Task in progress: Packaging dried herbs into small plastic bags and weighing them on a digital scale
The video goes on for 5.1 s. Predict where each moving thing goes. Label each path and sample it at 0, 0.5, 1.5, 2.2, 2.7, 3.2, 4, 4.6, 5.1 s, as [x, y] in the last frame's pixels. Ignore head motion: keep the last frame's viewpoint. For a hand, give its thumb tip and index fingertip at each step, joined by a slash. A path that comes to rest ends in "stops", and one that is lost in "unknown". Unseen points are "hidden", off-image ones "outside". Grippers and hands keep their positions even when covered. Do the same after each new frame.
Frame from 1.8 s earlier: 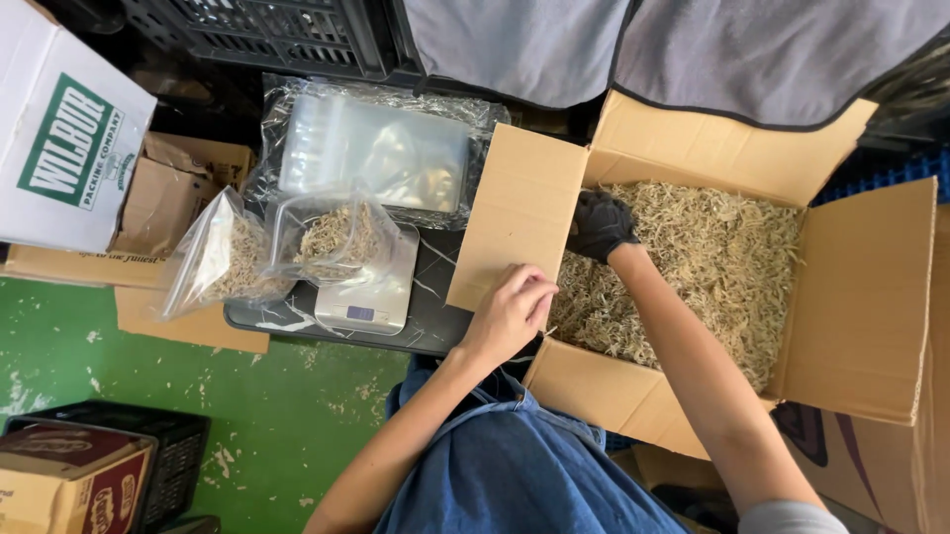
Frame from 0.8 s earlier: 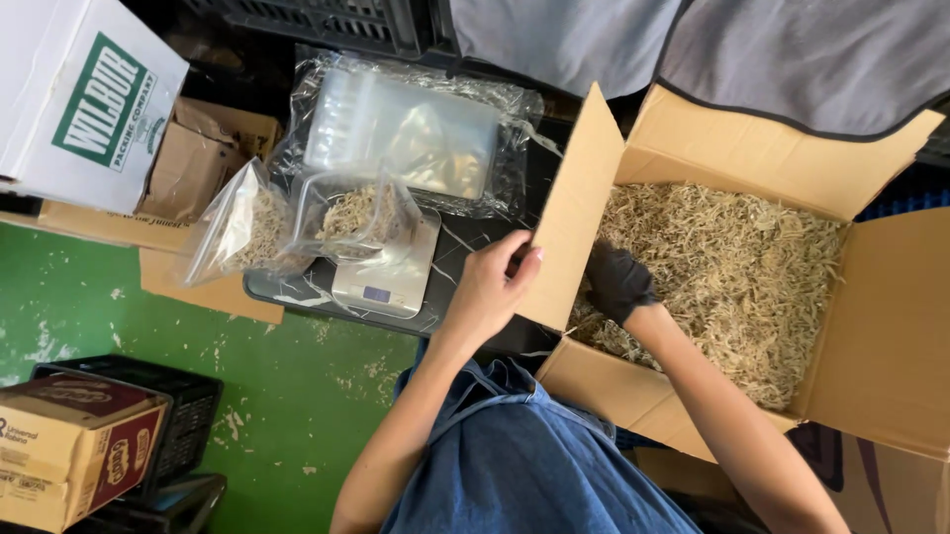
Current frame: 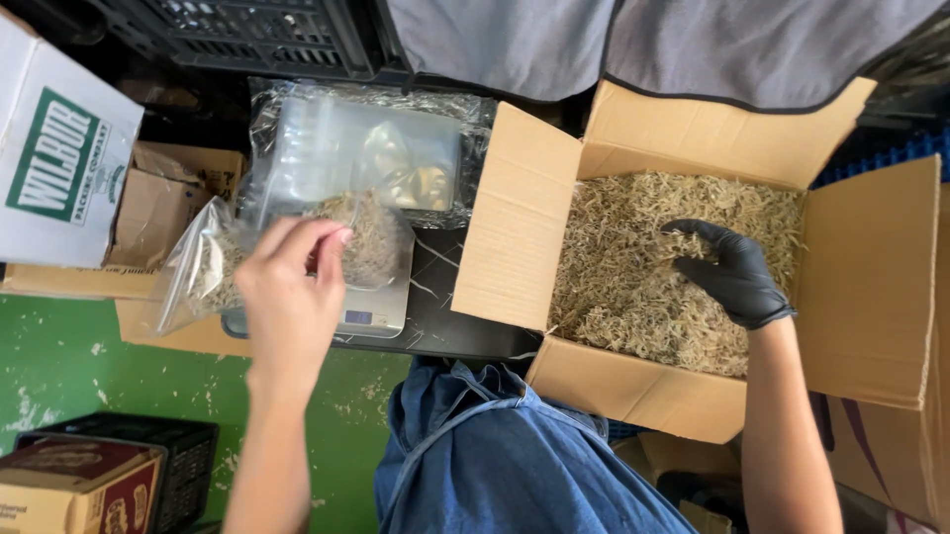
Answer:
open clear zip bag of dried herbs: [341, 225] [728, 167] [640, 228] [644, 224] [649, 233] [632, 250] [471, 191] [317, 247] [330, 236]
clump of dried herbs: [680, 248] [745, 287] hidden hidden hidden hidden hidden hidden hidden
left hand: [338, 233]/[343, 230] [681, 114]/[652, 147] [639, 219]/[626, 208] [652, 213]/[645, 207] [668, 221]/[658, 217] [655, 230]/[643, 227] [435, 105]/[414, 124] [318, 261]/[315, 257] [250, 252]/[251, 245]
right hand: [672, 262]/[668, 228] [732, 303]/[734, 268] [667, 325]/[687, 256] [720, 264]/[734, 224] [730, 208]/[735, 143] [636, 219]/[635, 209] [483, 134]/[406, 50] [316, 258]/[289, 254] [300, 184]/[291, 167]

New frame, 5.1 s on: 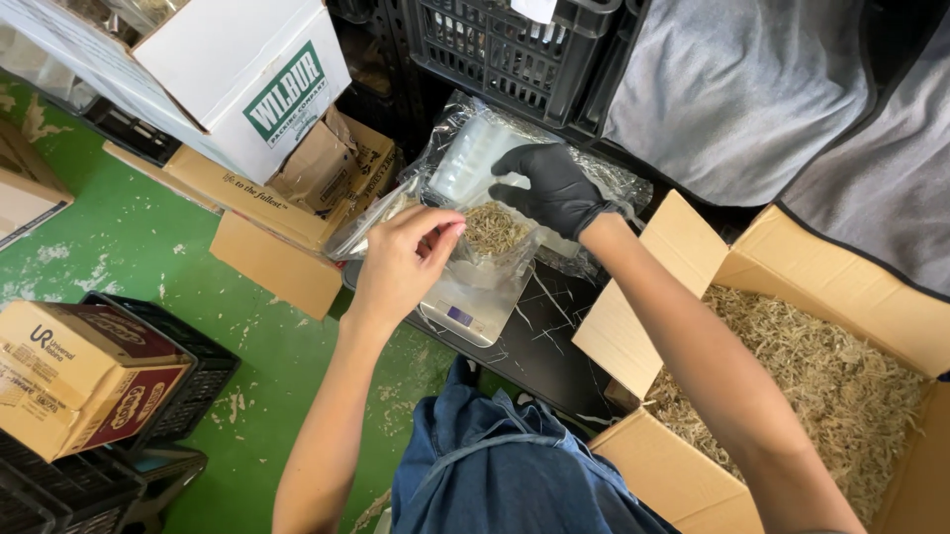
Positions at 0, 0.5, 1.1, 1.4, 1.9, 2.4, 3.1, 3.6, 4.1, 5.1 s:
open clear zip bag of dried herbs: [487, 240] [487, 240] [487, 240] [487, 240] [487, 240] [487, 240] [487, 240] [569, 213] [859, 379] [820, 340]
clump of dried herbs: hidden hidden hidden [651, 389] [648, 396] [737, 385] [766, 373] [797, 394] outside hidden
left hand: [460, 225]/[464, 220] [487, 229]/[487, 226] [691, 339]/[692, 339] [639, 316]/[647, 310] [489, 278]/[487, 253] [513, 273]/[513, 253] [495, 273]/[494, 248] [576, 230]/[589, 221] [839, 330]/[849, 358] [820, 307]/[826, 327]
right hand: [497, 189]/[497, 173] [532, 216]/[535, 181] [632, 413]/[638, 379] [652, 404]/[651, 380] [670, 404]/[644, 379] [733, 388]/[734, 363] [763, 383]/[772, 354] [787, 401]/[798, 376] outside [890, 404]/[917, 356]

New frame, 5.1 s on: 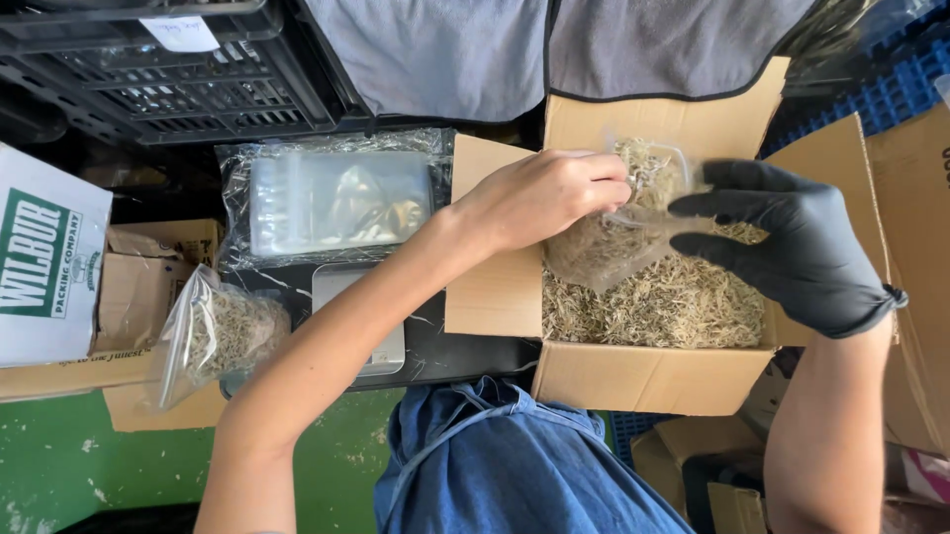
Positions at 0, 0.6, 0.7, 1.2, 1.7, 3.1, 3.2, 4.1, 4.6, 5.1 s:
open clear zip bag of dried herbs: [620, 215] [624, 224] [628, 227] [571, 182] [293, 271] [295, 286] stops
clump of dried herbs: hidden hidden hidden hidden hidden hidden hidden [580, 276] [603, 249] [626, 225]
left hand: [596, 193]/[609, 208] [619, 212]/[632, 207] [621, 218]/[634, 213] [501, 198]/[514, 200] [268, 281]/[280, 267] [247, 397]/[247, 395] [245, 390]/[245, 390] [448, 327]/[450, 325] [447, 324]/[447, 323] [407, 290]/[428, 263]
right hand: [683, 249]/[677, 199] [723, 206]/[725, 183] [695, 204]/[709, 157] [752, 132]/[727, 168] [535, 180]/[538, 159] [460, 252]/[457, 253] [506, 220]/[498, 224] [572, 286]/[562, 269] [605, 246]/[610, 238] [632, 220]/[631, 207]

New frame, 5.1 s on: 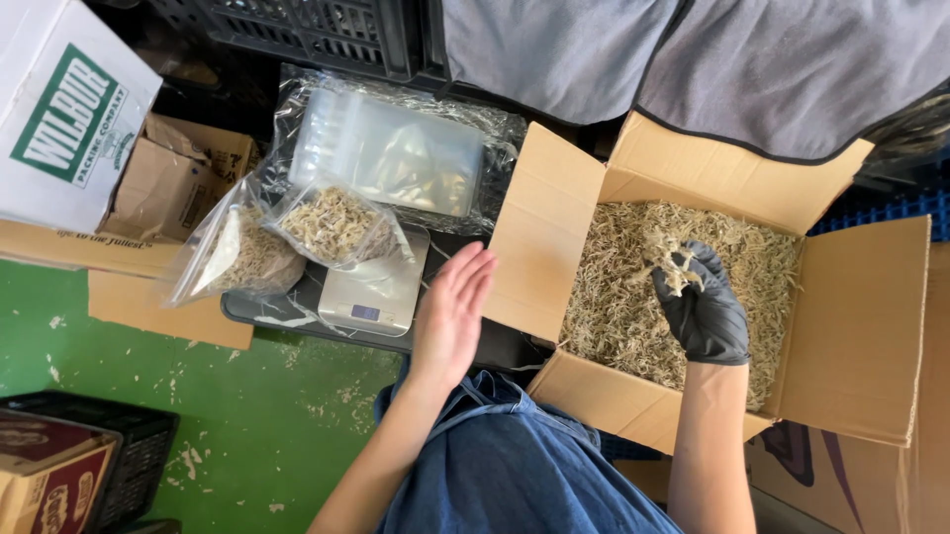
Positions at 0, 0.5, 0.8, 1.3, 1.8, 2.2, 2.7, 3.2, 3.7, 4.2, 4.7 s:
clump of dried herbs: [672, 264] [348, 177] [300, 220] hidden hidden hidden hidden hidden hidden hidden hidden
clump of dried herbs: hidden hidden hidden hidden hidden hidden [578, 307] [628, 286] [550, 210] [317, 219] [324, 226]
left hand: [455, 264]/[479, 244] [234, 234]/[281, 183] [202, 240]/[231, 190] [184, 251]/[201, 200] [228, 265]/[231, 233] [527, 315]/[536, 308] [554, 323]/[565, 319] [527, 300]/[537, 297] [467, 235]/[507, 221] [390, 277]/[425, 258] [385, 278]/[417, 255]
right hand: [680, 261]/[682, 248] [358, 170]/[361, 148] [301, 222]/[292, 218] [299, 203]/[285, 192] [380, 172]/[378, 168] [585, 276]/[595, 251] [574, 306]/[577, 296] [633, 292]/[634, 270] [559, 216]/[566, 187] [341, 214]/[323, 214] [333, 226]/[310, 214]

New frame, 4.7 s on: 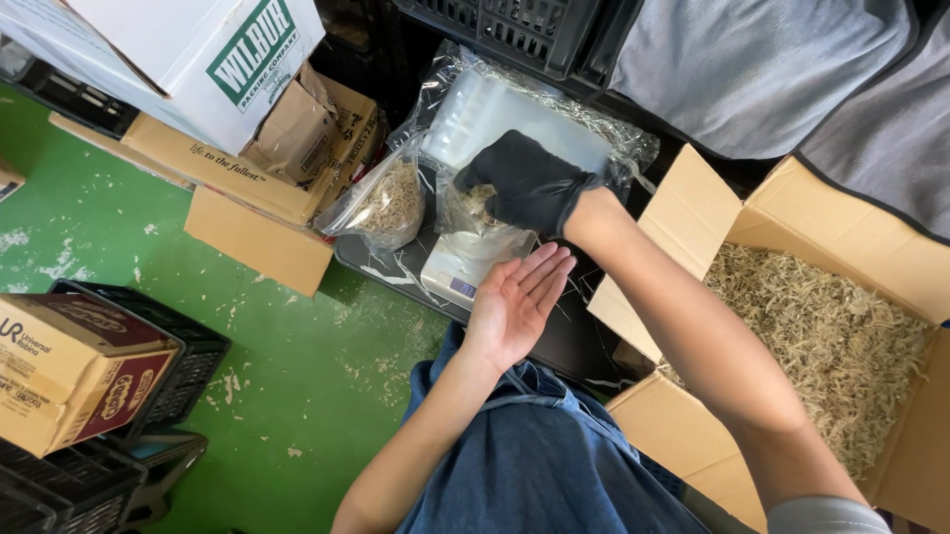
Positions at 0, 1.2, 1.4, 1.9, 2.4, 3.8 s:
clump of dried herbs: hidden hidden [696, 318] [739, 311] [507, 182] hidden
left hand: [521, 260]/[552, 247] [647, 309]/[666, 310] [629, 305]/[648, 304] [611, 278]/[640, 274] [525, 257]/[560, 238] [646, 294]/[680, 294]
right hand: [485, 200]/[465, 185] [649, 334]/[653, 326] [687, 336]/[695, 303] [744, 324]/[748, 293] [510, 203]/[506, 159] [710, 334]/[707, 312]

